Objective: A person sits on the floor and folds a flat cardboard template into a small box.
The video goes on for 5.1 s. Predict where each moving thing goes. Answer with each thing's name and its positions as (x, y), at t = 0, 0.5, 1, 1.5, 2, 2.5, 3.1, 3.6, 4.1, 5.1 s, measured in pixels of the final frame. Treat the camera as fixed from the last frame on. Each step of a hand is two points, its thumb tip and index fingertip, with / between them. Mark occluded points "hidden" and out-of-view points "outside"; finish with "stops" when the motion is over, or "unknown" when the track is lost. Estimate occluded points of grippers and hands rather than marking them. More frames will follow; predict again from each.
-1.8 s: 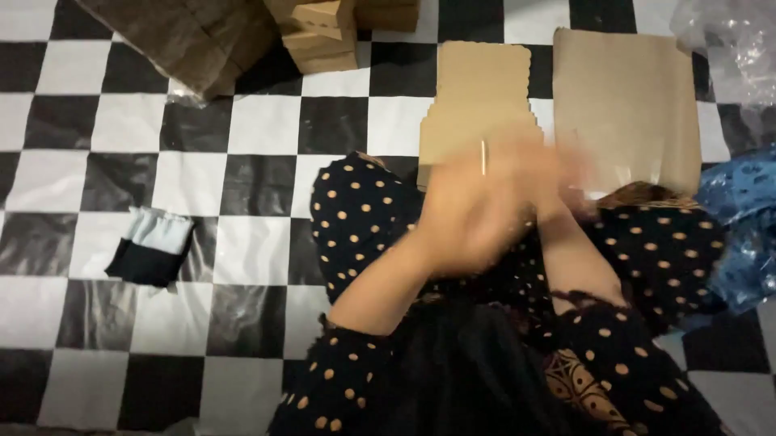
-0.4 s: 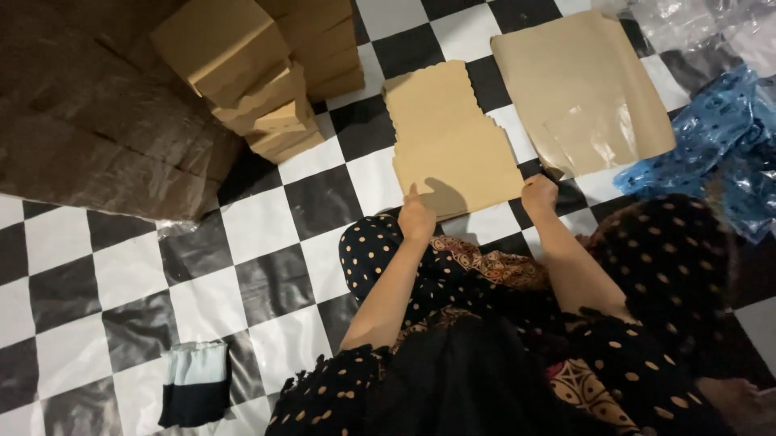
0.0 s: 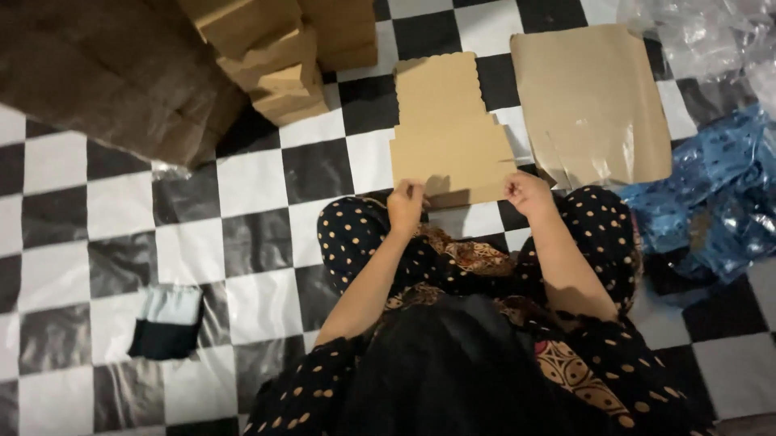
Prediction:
scalloped cardboard box template: (449, 133) (463, 133) (469, 124) (470, 132) (463, 139) (459, 125) (449, 102) (446, 115) (449, 130) (452, 118)
left hand: (427, 188)/(425, 186) (434, 205)/(430, 193) (442, 211)/(444, 189) (443, 193)/(437, 195) (445, 212)/(432, 204) (439, 205)/(429, 173) (440, 173)/(433, 153) (421, 166)/(395, 150) (417, 165)/(402, 160) (449, 178)/(429, 162)
right hand: (505, 181)/(511, 178) (488, 192)/(483, 181) (483, 194)/(492, 191) (482, 190)/(486, 188) (486, 195)/(487, 172) (483, 197)/(472, 172) (467, 176)/(468, 153) (477, 148)/(490, 140) (482, 153)/(490, 144) (474, 178)/(468, 153)

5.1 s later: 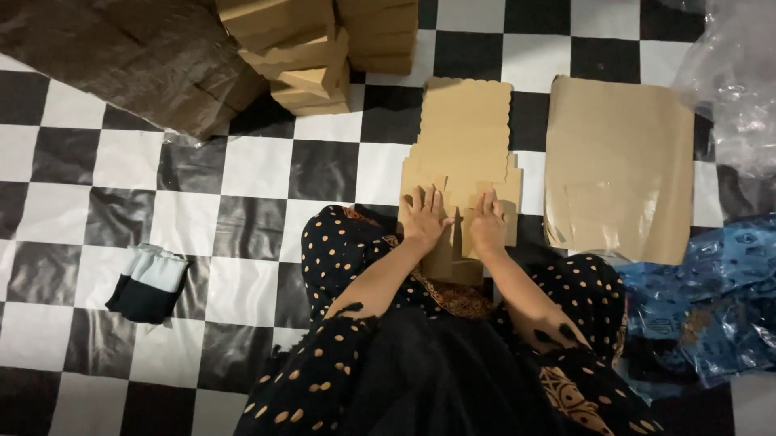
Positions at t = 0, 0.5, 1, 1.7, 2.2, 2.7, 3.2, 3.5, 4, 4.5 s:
scalloped cardboard box template: (461, 182) (459, 181) (457, 195) (458, 188) (457, 190) (457, 196) (463, 208) (462, 206) (461, 214) (462, 221)
left hand: (453, 218)/(438, 194) (428, 181)/(427, 164) (430, 166)/(420, 155) (432, 163)/(435, 147) (424, 148)/(426, 138) (434, 142)/(436, 133) (429, 135)/(430, 134) (430, 134)/(431, 136) (432, 139)/(433, 134) (434, 151)/(437, 149)
right hand: (481, 219)/(481, 193) (494, 178)/(508, 167) (488, 170)/(498, 156) (483, 167)/(486, 145) (480, 145)/(495, 128) (482, 143)/(492, 128) (484, 145)/(489, 133) (487, 138)/(495, 129) (485, 135)/(488, 133) (485, 158)/(482, 153)

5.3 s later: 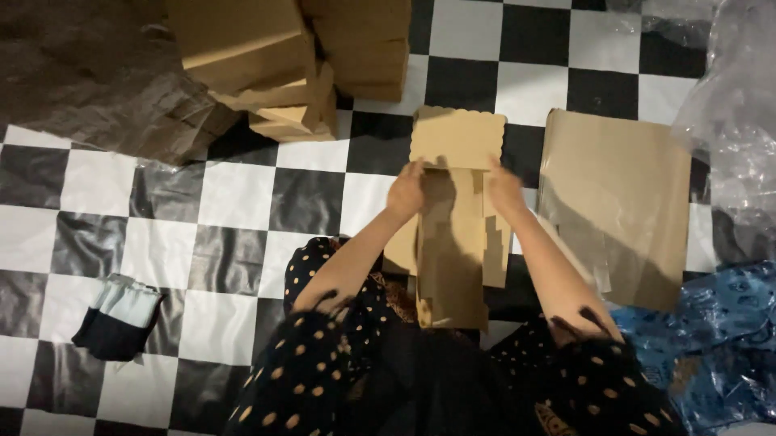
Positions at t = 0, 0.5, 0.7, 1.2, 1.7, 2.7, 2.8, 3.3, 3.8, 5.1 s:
scalloped cardboard box template: (453, 245) (453, 239) (455, 232) (452, 227) (450, 249) (457, 245) (458, 245) (455, 247) (451, 248) (440, 263)
left hand: (416, 189)/(420, 176) (424, 213)/(421, 213) (428, 208)/(418, 191) (436, 194)/(432, 179) (428, 197)/(428, 199) (420, 211)/(421, 206) (429, 220)/(430, 214) (431, 221)/(419, 208) (424, 209)/(431, 208) (398, 287)/(405, 261)
right hand: (489, 184)/(486, 167) (477, 208)/(483, 204) (479, 202)/(487, 196) (475, 204)/(489, 201) (485, 221)/(479, 206) (507, 219)/(508, 214) (490, 228)/(489, 218) (472, 226)/(484, 216) (484, 212)/(482, 218) (485, 268)/(475, 259)

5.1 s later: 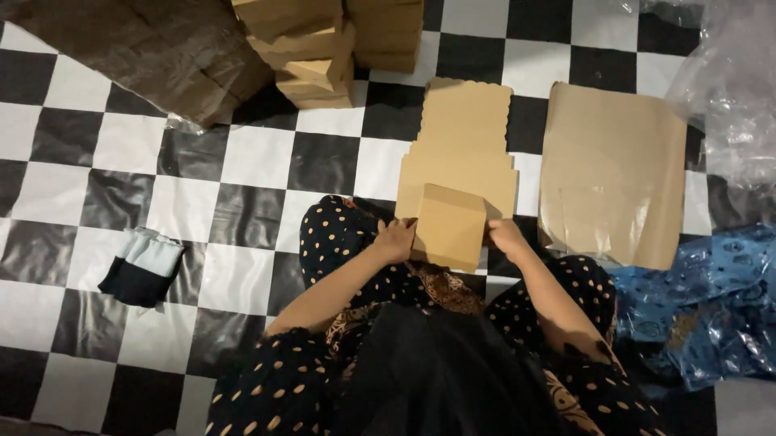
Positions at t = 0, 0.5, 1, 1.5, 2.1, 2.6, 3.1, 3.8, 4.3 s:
scalloped cardboard box template: (450, 226) (454, 198) (442, 186) (450, 183) (450, 179) (450, 178) (449, 182) (442, 196) (441, 197)
left hand: (409, 247)/(416, 224) (431, 269)/(438, 225) (431, 267)/(440, 232) (429, 240)/(433, 240) (425, 232)/(420, 217) (415, 228)/(418, 215) (448, 247)/(454, 244) (437, 225)/(439, 226) (459, 228)/(459, 225)
right hand: (493, 233)/(483, 225) (490, 192)/(491, 174) (470, 259)/(465, 239) (473, 251)/(468, 236) (457, 235)/(478, 225) (460, 236)/(476, 222) (472, 242)/(485, 228) (496, 250)/(502, 237) (490, 231)/(494, 225)

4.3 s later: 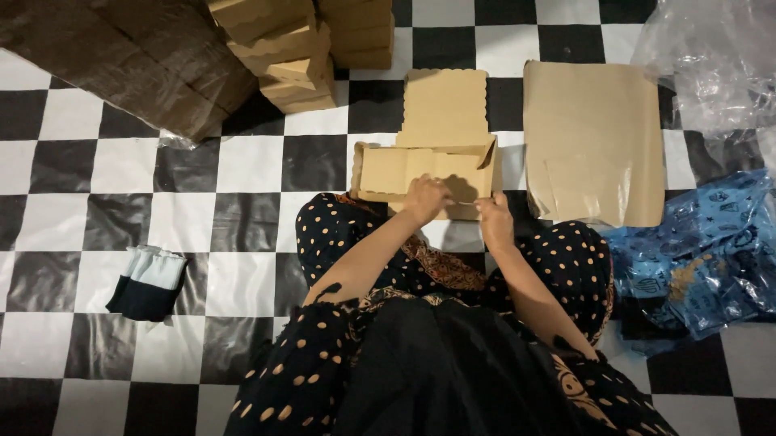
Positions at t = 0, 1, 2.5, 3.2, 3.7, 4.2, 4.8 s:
left hand: (448, 201)/(448, 199) (475, 192)/(476, 190) (475, 186)/(475, 180) (474, 181)/(473, 176) (471, 182)/(473, 176) (476, 186)/(476, 180) (478, 187)/(477, 182)
right hand: (478, 200)/(482, 194) (479, 200)/(490, 197) (481, 186)/(493, 184) stops

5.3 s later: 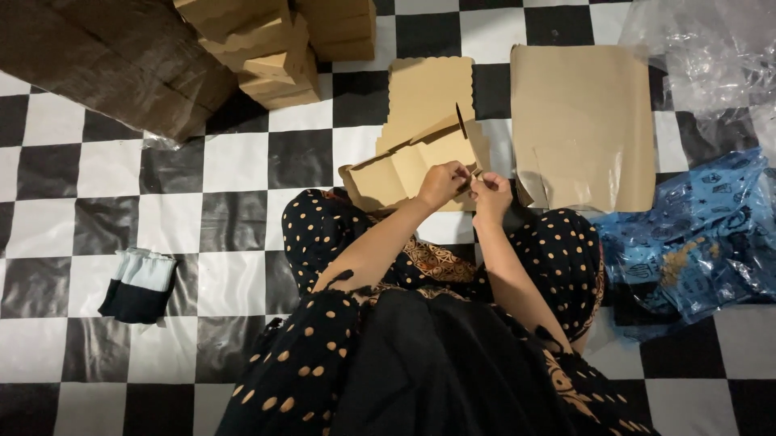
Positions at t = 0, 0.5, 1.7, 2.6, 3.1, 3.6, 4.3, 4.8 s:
scalloped cardboard box template: (415, 167) (415, 153) (410, 145) (409, 147) (405, 146) (402, 143) (400, 143) (407, 143)
left hand: (465, 181)/(467, 176) (453, 154)/(456, 143) (441, 147)/(441, 131) (441, 142)/(441, 143) (436, 143)/(433, 140) (436, 144)/(434, 141) (426, 155)/(431, 131) (432, 146)/(431, 136)
right hand: (473, 182)/(485, 176) (472, 169)/(482, 163) (460, 155)/(470, 144) (450, 165)/(448, 143) (448, 159)/(448, 143) (451, 162)/(441, 143) (464, 151)/(459, 140) (455, 124)/(454, 114)

